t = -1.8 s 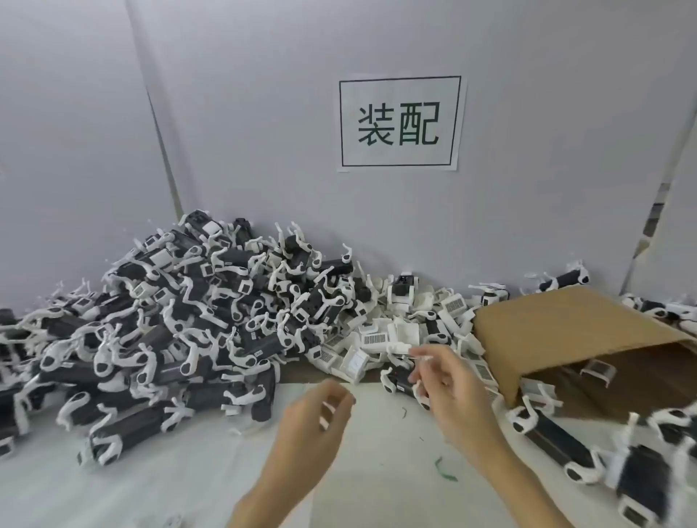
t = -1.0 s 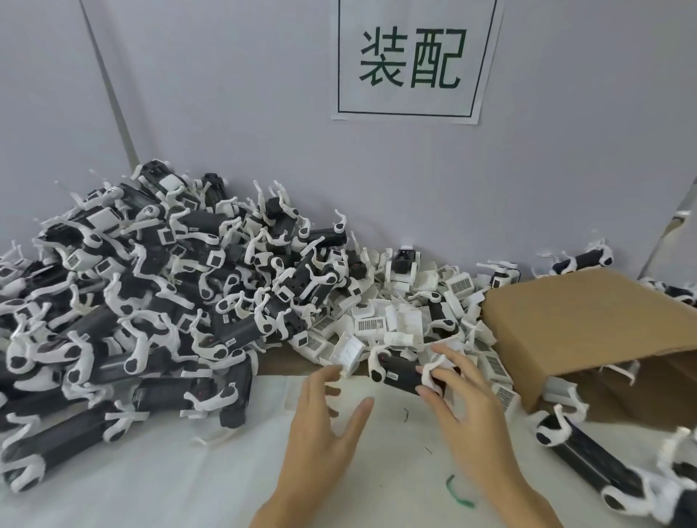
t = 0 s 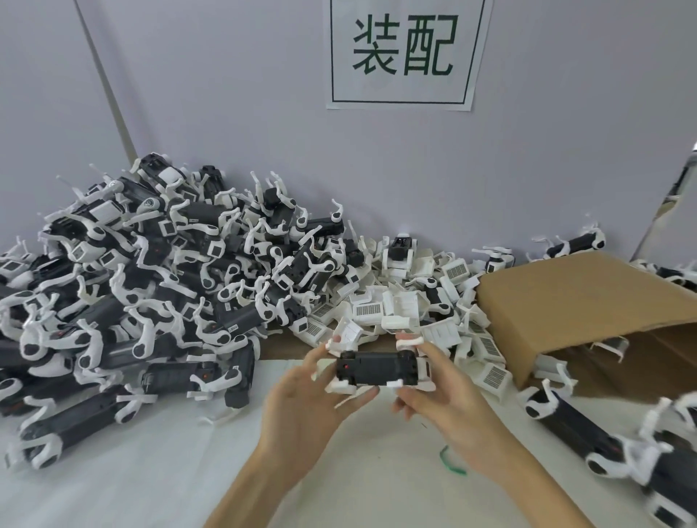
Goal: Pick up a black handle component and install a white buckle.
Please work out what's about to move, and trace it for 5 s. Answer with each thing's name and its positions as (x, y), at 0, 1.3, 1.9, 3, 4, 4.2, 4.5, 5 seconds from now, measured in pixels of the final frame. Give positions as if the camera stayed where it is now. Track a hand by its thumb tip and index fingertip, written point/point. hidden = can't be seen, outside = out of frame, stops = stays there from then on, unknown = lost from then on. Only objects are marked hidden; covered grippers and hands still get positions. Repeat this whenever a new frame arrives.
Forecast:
black handle component with white legs: (378, 368) (377, 359) (382, 362) (377, 375) (378, 376) (385, 375) (377, 373) (351, 366)
left hand: (336, 365)/(345, 343) (349, 374)/(340, 334) (378, 384)/(381, 361) (331, 350)/(355, 352) (334, 357)/(358, 353) (343, 364)/(370, 364) (332, 359)/(361, 365) (315, 361)/(323, 351)
right hand: (397, 387)/(398, 340) (396, 385)/(402, 340) (382, 391)/(374, 363) (406, 369)/(401, 339) (413, 376)/(392, 359) (422, 373)/(399, 358) (409, 370)/(402, 356) (430, 384)/(429, 355)

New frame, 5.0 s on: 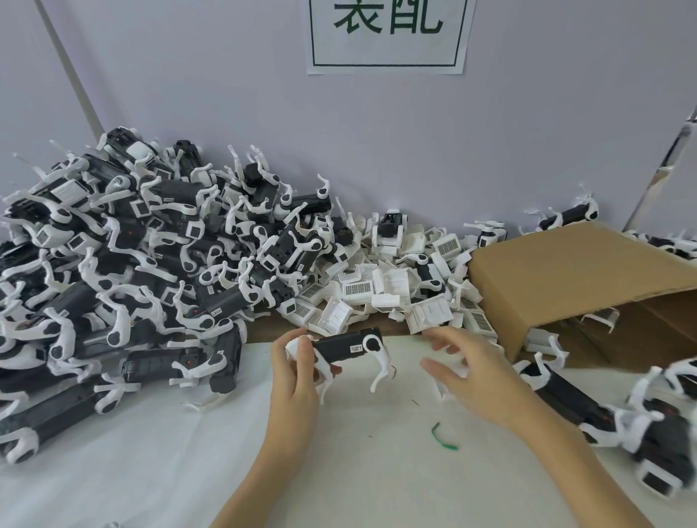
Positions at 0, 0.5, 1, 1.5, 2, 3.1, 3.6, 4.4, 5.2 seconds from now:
black handle component with white legs: (340, 347) (350, 354) (367, 362) (365, 370) (357, 375) (362, 380) (352, 372) (367, 358) (360, 357)
white buckle with barcode-like grille: (449, 381) (430, 349) (427, 344) (377, 361) (363, 371) (370, 387) (370, 372) (378, 349) (361, 347)
left hand: (301, 343)/(311, 333) (314, 343)/(323, 337) (339, 358)/(337, 339) (354, 368)/(349, 338) (350, 350)/(346, 350) (361, 369)/(351, 340) (353, 354)/(340, 332) (381, 378)/(358, 338) (321, 340)/(318, 320)
right hand: (421, 362)/(420, 333) (397, 367)/(428, 341) (405, 342)/(424, 332) (362, 399)/(369, 347) (388, 396)/(357, 358) (368, 378)/(362, 370) (359, 399)/(359, 352) (380, 379)/(378, 347) (383, 366)/(380, 354)

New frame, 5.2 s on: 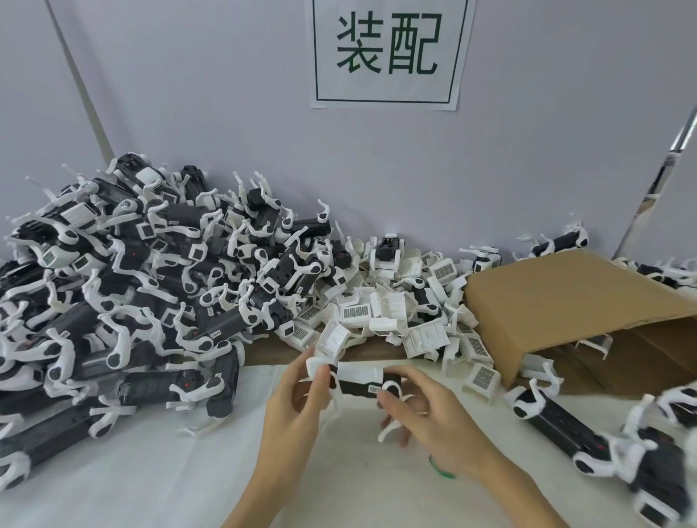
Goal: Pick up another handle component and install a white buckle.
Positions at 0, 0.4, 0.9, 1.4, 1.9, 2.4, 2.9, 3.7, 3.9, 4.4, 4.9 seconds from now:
black handle component with white legs: (305, 278) (305, 278) (305, 278) (317, 274) (359, 349) (318, 271) (376, 368) (390, 381) (395, 377) (391, 372) (398, 383)
left hand: (319, 364)/(317, 343) (326, 378)/(334, 372) (336, 293)/(329, 279) (317, 289)/(325, 269) (348, 348)/(337, 316) (299, 267)/(289, 256) (358, 378)/(345, 349) (363, 367)/(357, 358) (369, 376)/(349, 344) (372, 387)/(357, 343) (356, 363)/(367, 353)
right hand: (380, 392)/(378, 378) (497, 275)/(442, 282) (429, 349)/(399, 355) (425, 355)/(395, 362) (421, 360)/(400, 354) (412, 371)/(395, 364) (439, 345)/(406, 350) (415, 363)/(400, 360) (420, 359)/(404, 354) (431, 348)/(407, 339) (425, 379)/(406, 355)

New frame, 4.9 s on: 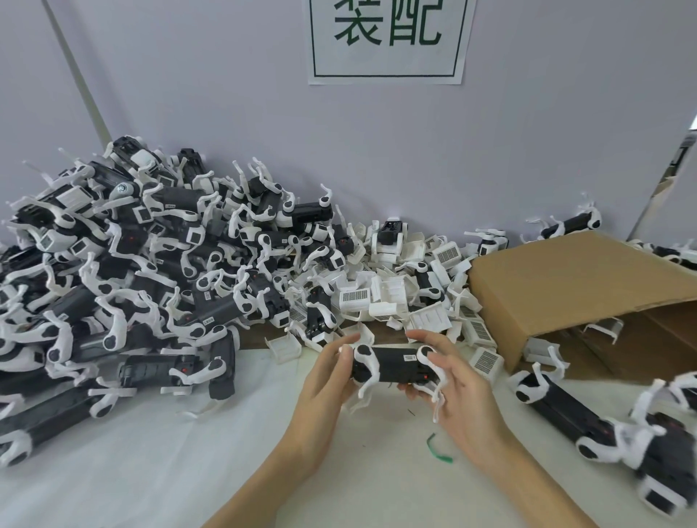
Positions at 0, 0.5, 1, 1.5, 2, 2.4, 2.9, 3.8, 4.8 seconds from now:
black handle component with white legs: (392, 365) (373, 354) (382, 361) (385, 362) (379, 357) (385, 363) (368, 364) (295, 332) (345, 364)
white buckle with barcode-like grille: (339, 384) (339, 384) (339, 384) (339, 384) (339, 384) (339, 384) (339, 384) (339, 384) (416, 374)
left hand: (352, 345)/(365, 336) (355, 348)/(354, 341) (379, 371)/(366, 338) (341, 349)/(367, 338) (365, 359)/(357, 331) (343, 350)/(345, 333) (345, 355)/(346, 343) (286, 329)/(282, 342) (331, 347)/(325, 361)
right hand: (423, 361)/(404, 338) (405, 357)/(396, 338) (388, 382)/(382, 343) (397, 375)/(388, 339) (387, 378)/(404, 325) (390, 386)/(411, 333) (395, 366)/(403, 329) (371, 405)/(353, 379) (416, 340)/(413, 349)

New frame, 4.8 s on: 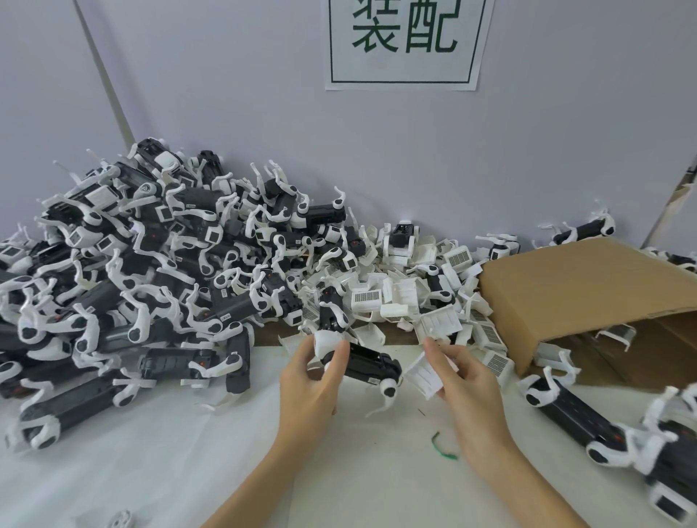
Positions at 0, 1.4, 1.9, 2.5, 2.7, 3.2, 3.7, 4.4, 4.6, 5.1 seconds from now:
black handle component with white legs: (359, 361) (374, 379) (379, 369) (385, 371) (382, 373) (379, 374) (383, 374) (368, 379) (386, 357) (381, 376)
white buckle with barcode-like grille: (429, 372) (388, 378) (394, 376) (394, 379) (393, 381) (391, 385) (391, 384) (373, 381) (397, 361) (395, 377)
left hand: (345, 345)/(339, 359) (373, 367)/(370, 345) (380, 367)/(368, 339) (384, 376)/(376, 351) (386, 379)/(377, 358) (384, 376)/(377, 357) (388, 379)/(377, 360) (349, 340)/(361, 360) (360, 351)/(359, 338) (374, 367)/(368, 345)
right hand: (428, 341)/(424, 349) (388, 383)/(374, 354) (380, 391)/(384, 356) (396, 381)/(395, 356) (397, 383)/(393, 356) (397, 382)/(391, 354) (391, 394)/(389, 353) (383, 406)/(377, 357) (401, 382)/(398, 344) (375, 393)/(379, 361)

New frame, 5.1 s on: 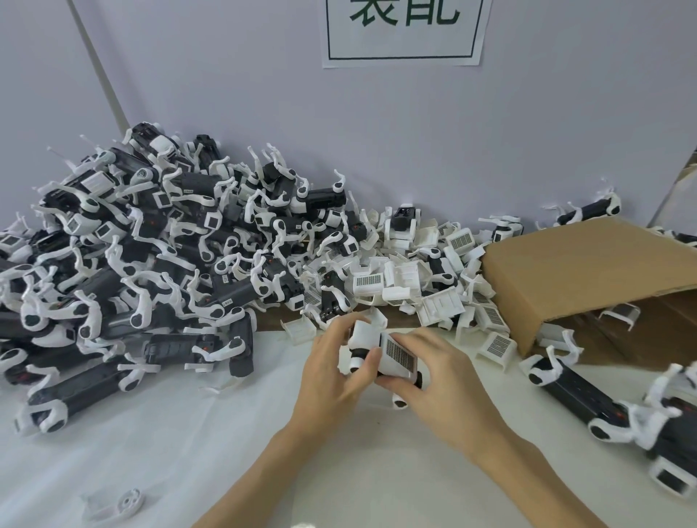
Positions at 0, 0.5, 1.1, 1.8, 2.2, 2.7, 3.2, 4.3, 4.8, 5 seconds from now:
black handle component with white legs: (383, 357) (383, 358) (373, 349) (381, 353) (377, 352) (381, 354) (376, 352) (383, 357) (384, 351) (396, 350)
white buckle with barcode-like grille: (397, 357) (398, 359) (399, 356) (400, 365) (395, 356) (396, 360) (384, 359) (384, 347) (399, 347) hidden
left hand: (376, 349)/(370, 327) (378, 346)/(375, 327) (360, 337)/(361, 323) (405, 354)/(375, 319) (419, 360)/(369, 326) (396, 340)/(371, 324) (378, 358)/(372, 307) (374, 361)/(372, 339) (403, 371)/(376, 316) (381, 339)/(390, 319)
right hand: (378, 375)/(381, 343) (380, 374)/(376, 337) (384, 370)/(387, 328) (377, 382)/(386, 346) (385, 369)/(380, 339) (371, 375)/(374, 328) (386, 372)/(390, 344) (385, 375)/(385, 338) (390, 376)/(391, 337) (399, 365)/(396, 339)

